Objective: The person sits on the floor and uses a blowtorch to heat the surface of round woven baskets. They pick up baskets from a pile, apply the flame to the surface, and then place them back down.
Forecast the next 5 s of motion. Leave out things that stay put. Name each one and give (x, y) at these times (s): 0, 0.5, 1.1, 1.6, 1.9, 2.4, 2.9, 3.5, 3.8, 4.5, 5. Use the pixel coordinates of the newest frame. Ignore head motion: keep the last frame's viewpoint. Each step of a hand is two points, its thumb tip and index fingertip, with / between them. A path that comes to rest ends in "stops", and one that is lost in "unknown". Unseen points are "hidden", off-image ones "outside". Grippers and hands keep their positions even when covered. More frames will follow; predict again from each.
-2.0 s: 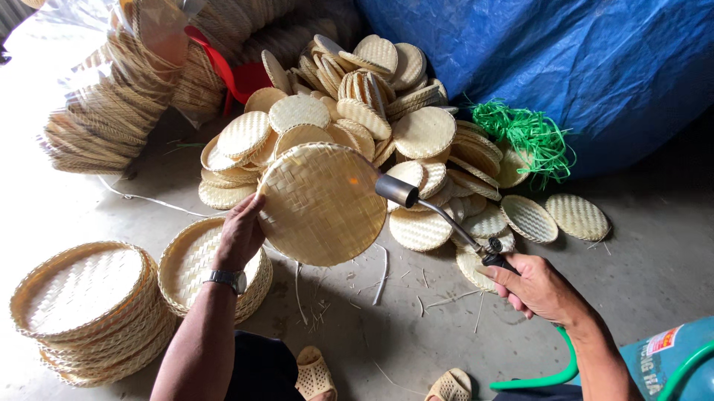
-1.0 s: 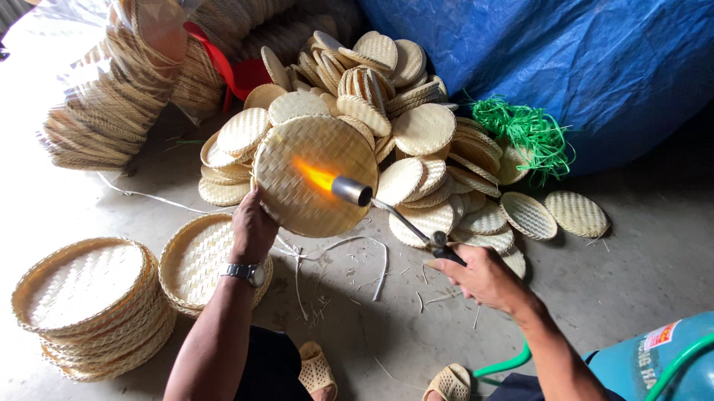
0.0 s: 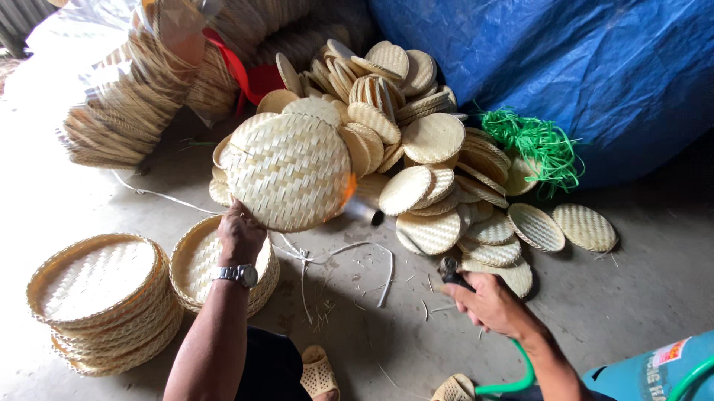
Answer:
blowtorch with green hose: (418, 247) (413, 258) (450, 220) (457, 220) (431, 202) (436, 178) (434, 189) (393, 255) (405, 251) (414, 235) (425, 193)
large round woven basket: (288, 172) (292, 174) (320, 199) (321, 194) (343, 205) (364, 214) (390, 274) (320, 174) (302, 165) (312, 171) (334, 184)
left hand: (234, 197)/(247, 188) (234, 190)/(247, 182) (261, 190)/(271, 186) (322, 239)/(326, 235) (342, 260)/(349, 256) (381, 286)/(386, 277) (334, 238)/(335, 231) (288, 204)/(291, 196) (272, 201)/(275, 195) (277, 206)/(281, 200) (292, 210)/(299, 206)
right hand: (449, 291)/(455, 305) (451, 295)/(444, 295) (477, 257)/(493, 278) (483, 255)/(498, 274) (450, 237)/(460, 252) (421, 235)/(430, 238) (447, 241)/(454, 241) (428, 284)/(443, 299) (429, 283)/(447, 295) (439, 262)/(459, 272) (442, 225)/(458, 233)

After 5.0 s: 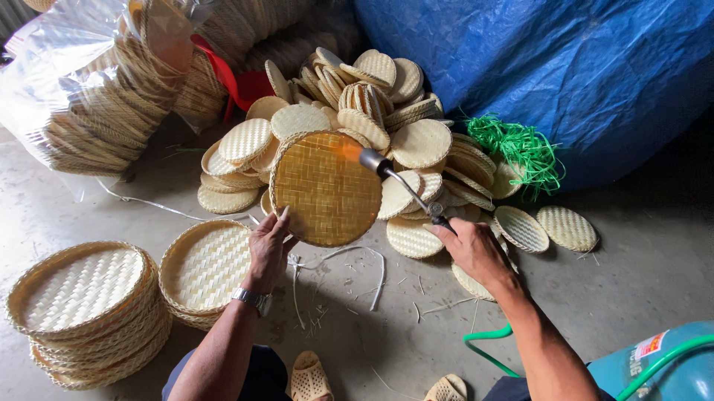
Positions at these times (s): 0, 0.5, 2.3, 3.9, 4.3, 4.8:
blowtorch with green hose: (415, 196) (405, 238) (506, 201) (504, 261) (481, 252) (435, 254)
large round woven basket: (326, 188) (322, 186) (202, 267) stops
small round woven basket: (281, 202) (281, 202) (281, 202) (329, 247) (332, 282) (318, 231)
small round woven basket: (304, 192) (304, 192) (304, 192) (359, 236) (377, 286) (377, 286)
small round woven basket: (306, 150) (306, 150) (306, 150) (336, 171) (370, 226) (370, 226)
small round woven basket: (325, 209) (325, 209) (325, 209) (377, 274) (383, 326) (383, 326)
left hand: (284, 214)/(290, 211) (284, 214)/(290, 208) (303, 231)/(298, 237) (337, 288)/(337, 276) (324, 318)/(317, 309) (280, 263)/(280, 252)
right hand: (433, 227)/(448, 235) (433, 262)/(447, 270) (525, 257)/(529, 275) (528, 293)/(530, 300) (506, 296)/(509, 303) (466, 290)/(472, 306)

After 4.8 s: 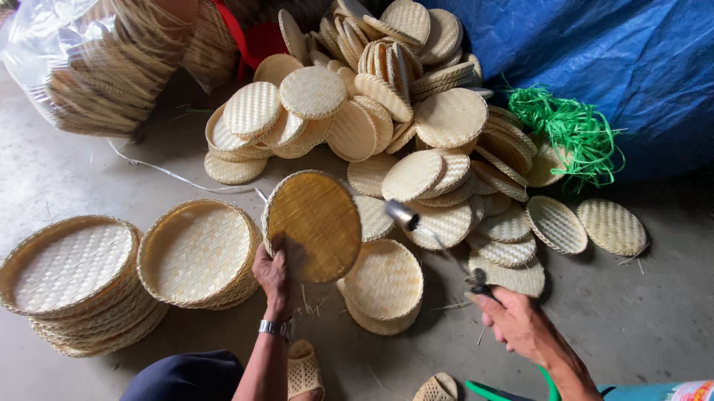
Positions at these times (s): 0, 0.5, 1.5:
small round woven basket: (314, 226) (322, 215) (323, 208)
left hand: (279, 248)/(279, 236) (276, 225)/(283, 224) (276, 205)/(281, 203)
right hand: (479, 300)/(484, 318) (474, 296)/(475, 299) (464, 280)/(477, 304)

